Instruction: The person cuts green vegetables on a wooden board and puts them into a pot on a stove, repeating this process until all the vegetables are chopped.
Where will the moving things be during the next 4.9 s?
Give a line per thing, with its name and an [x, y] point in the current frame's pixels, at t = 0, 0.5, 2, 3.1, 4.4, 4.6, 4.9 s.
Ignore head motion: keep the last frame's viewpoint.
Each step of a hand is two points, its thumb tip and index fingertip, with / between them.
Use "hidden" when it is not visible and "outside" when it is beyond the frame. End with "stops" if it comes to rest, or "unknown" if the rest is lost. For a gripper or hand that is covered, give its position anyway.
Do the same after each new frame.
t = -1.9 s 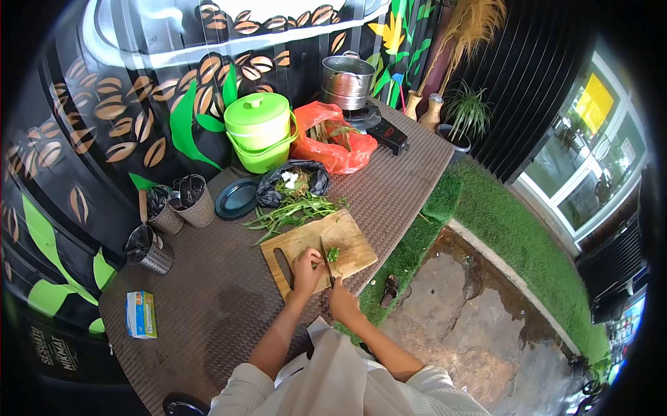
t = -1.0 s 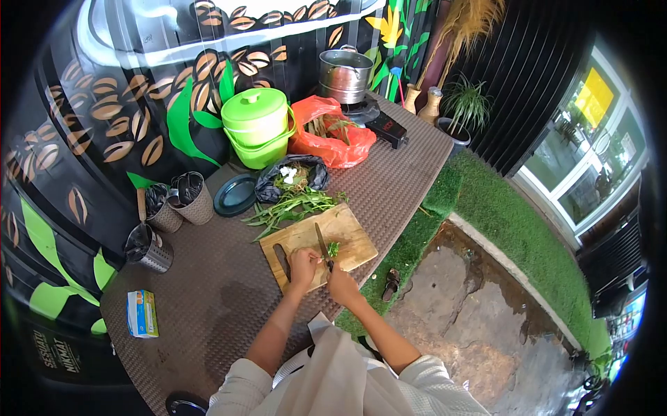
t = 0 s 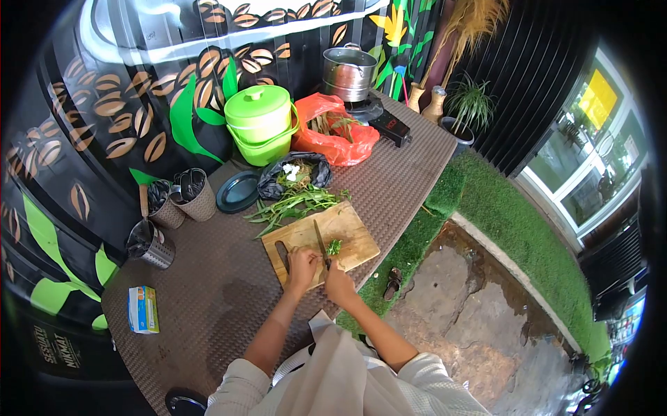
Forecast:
black-handled kitchen knife: [323, 246] [322, 254] [319, 256] [328, 262] [349, 247] [340, 251] [338, 252]
small bunch of chopped greens: [332, 248] [332, 248] [332, 248] [332, 248] [346, 239] stops
left hand: [318, 258]/[319, 256] [317, 255]/[311, 244] [312, 255]/[304, 257] [313, 258]/[310, 257] [318, 253]/[313, 252] [311, 226]/[308, 222] [316, 205]/[317, 202]
right hand: [328, 276]/[335, 264] [326, 277]/[334, 271] [326, 282]/[335, 277] [342, 282]/[349, 276] [360, 264]/[367, 259] [355, 268]/[360, 261] [350, 272]/[355, 266]

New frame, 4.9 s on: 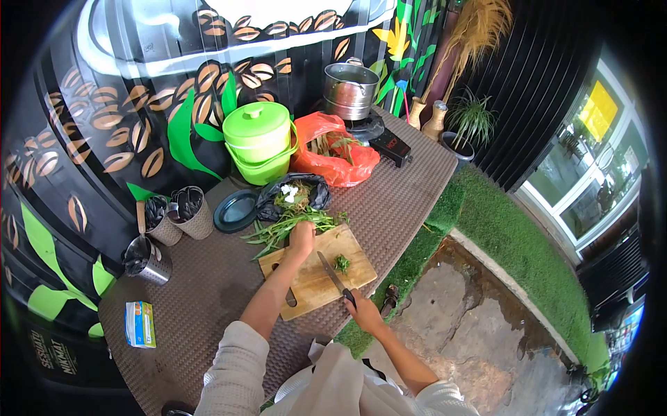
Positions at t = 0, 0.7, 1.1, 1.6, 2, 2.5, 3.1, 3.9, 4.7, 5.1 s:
black-handled kitchen knife: [335, 278] [331, 283] [342, 278] [325, 267] [323, 264] [315, 260] [310, 255] [317, 254] [307, 264] [325, 259]
leafy water spinach stalk: [303, 219] [298, 223] [295, 253] [308, 292] [313, 300] [311, 299] [292, 299] [301, 294] [306, 303] [306, 302]
left hand: [314, 229]/[315, 225] [304, 216]/[306, 214] [301, 226]/[305, 223] [312, 267]/[316, 264] [316, 273]/[319, 269] [313, 275]/[316, 270] [297, 280]/[299, 275] [304, 279]/[304, 272] [310, 279]/[313, 274] [309, 283]/[311, 277]
right hand: [346, 298]/[352, 292] [344, 304]/[348, 297] [348, 304]/[351, 301] [333, 289]/[334, 284] [328, 279]/[331, 263] [322, 278]/[328, 265] [318, 257]/[312, 262] [320, 271]/[328, 274] [320, 281]/[324, 265] [333, 267]/[327, 266]

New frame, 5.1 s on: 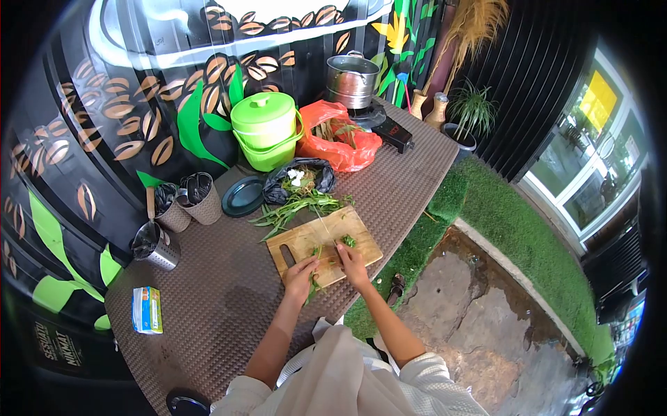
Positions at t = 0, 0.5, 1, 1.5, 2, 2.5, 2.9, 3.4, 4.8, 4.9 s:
black-handled kitchen knife: [331, 236] [327, 227] [322, 246] [320, 248] [323, 244] [319, 254] [320, 253] [321, 251] [320, 246] [315, 245]
leafy water spinach stalk: [314, 280] [320, 279] [319, 280] [323, 277] [333, 267] [329, 277] [330, 273] [328, 272] [319, 263] [313, 263]
left hand: [316, 259]/[318, 255] [311, 255]/[309, 251] [313, 257]/[311, 250] [314, 254]/[311, 249] [321, 250]/[320, 244] [311, 255]/[310, 254] [314, 254]/[312, 252] [315, 254]/[314, 250] [311, 254]/[307, 250] [308, 253]/[304, 249]
right hand: [340, 243]/[334, 243] [328, 250]/[332, 252] [327, 266]/[327, 265] [336, 264]/[330, 274] [338, 260]/[334, 258] [336, 267]/[330, 264] [334, 267]/[328, 262] [337, 263]/[334, 273] [326, 257]/[328, 253] [326, 251]/[322, 258]

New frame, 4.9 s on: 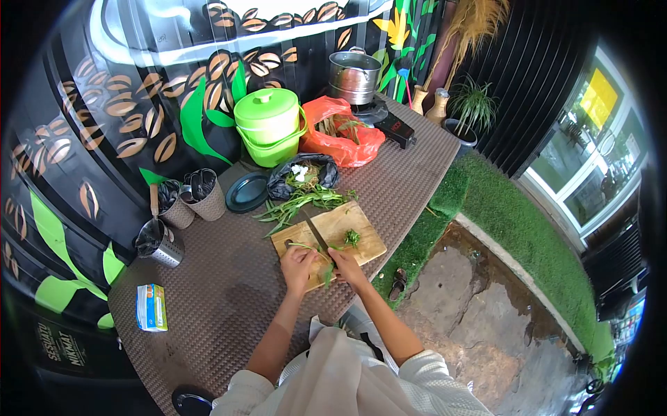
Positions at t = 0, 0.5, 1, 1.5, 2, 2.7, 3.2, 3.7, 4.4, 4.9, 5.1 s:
black-handled kitchen knife: [320, 239] [339, 220] [327, 231] [308, 233] [314, 240] [343, 228] [338, 231] [338, 239] [336, 241] stops
leafy water spinach stalk: [319, 258] [318, 249] [316, 251] [300, 256] [292, 258] [319, 248] [320, 245] [329, 250] stops
left hand: [314, 248]/[309, 244] [304, 243]/[304, 241] [319, 244]/[319, 240] [307, 247]/[305, 244] [299, 248]/[298, 246] [322, 246]/[327, 247] [320, 245]/[320, 240] [326, 249]/[327, 241] [327, 249]/[328, 241] [331, 248]/[320, 239] [331, 249]/[318, 240]
right hand: [332, 246]/[327, 253] [346, 234]/[342, 238] [336, 248]/[327, 245] [315, 247]/[312, 243] [320, 245]/[319, 257] [332, 251]/[337, 252] [344, 248]/[340, 251] [351, 249]/[338, 250] [351, 251]/[339, 251] [351, 256]/[340, 250] [353, 257]/[340, 252]

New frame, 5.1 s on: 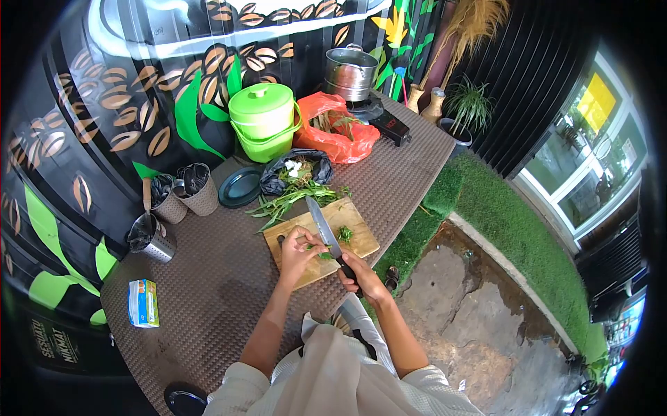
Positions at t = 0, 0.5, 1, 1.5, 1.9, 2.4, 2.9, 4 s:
black-handled kitchen knife: [330, 241] [336, 238] [327, 234] [329, 223] [324, 228] [317, 235] [327, 237] [328, 239]
left hand: [324, 245]/[310, 236] [317, 242]/[315, 236] [302, 243]/[308, 242] [309, 242]/[311, 243] [311, 242]/[315, 242] [315, 244]/[317, 241] [318, 247]/[321, 241] [322, 244]/[323, 240]
right hand: [345, 253]/[332, 248] [350, 248]/[338, 248] [335, 245]/[331, 243] [331, 244]/[340, 245] [335, 238]/[329, 239] [331, 250]/[327, 239] [339, 248]/[330, 241] [341, 250]/[332, 245]

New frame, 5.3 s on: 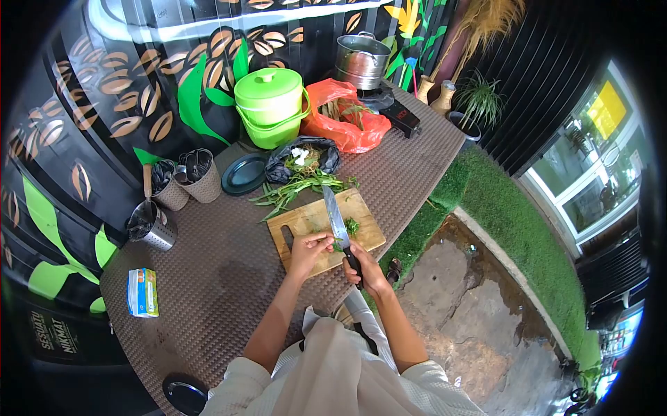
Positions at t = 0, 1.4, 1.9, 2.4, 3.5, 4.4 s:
black-handled kitchen knife: [341, 233] [339, 232] [335, 236] [337, 233] [327, 227] [362, 247]
leafy water spinach stalk: [336, 244] [336, 246] [338, 248] [335, 247] [320, 246] [339, 231]
left hand: [332, 236]/[334, 233] [327, 237]/[331, 234] [330, 244]/[331, 240] [329, 241]/[331, 237] [308, 243]/[307, 241] [332, 232]/[333, 228]
right hand: [353, 244]/[341, 238] [353, 246]/[347, 255] [349, 250]/[342, 256] [351, 247]/[348, 257] [338, 230]/[333, 239] [371, 265]/[370, 268]

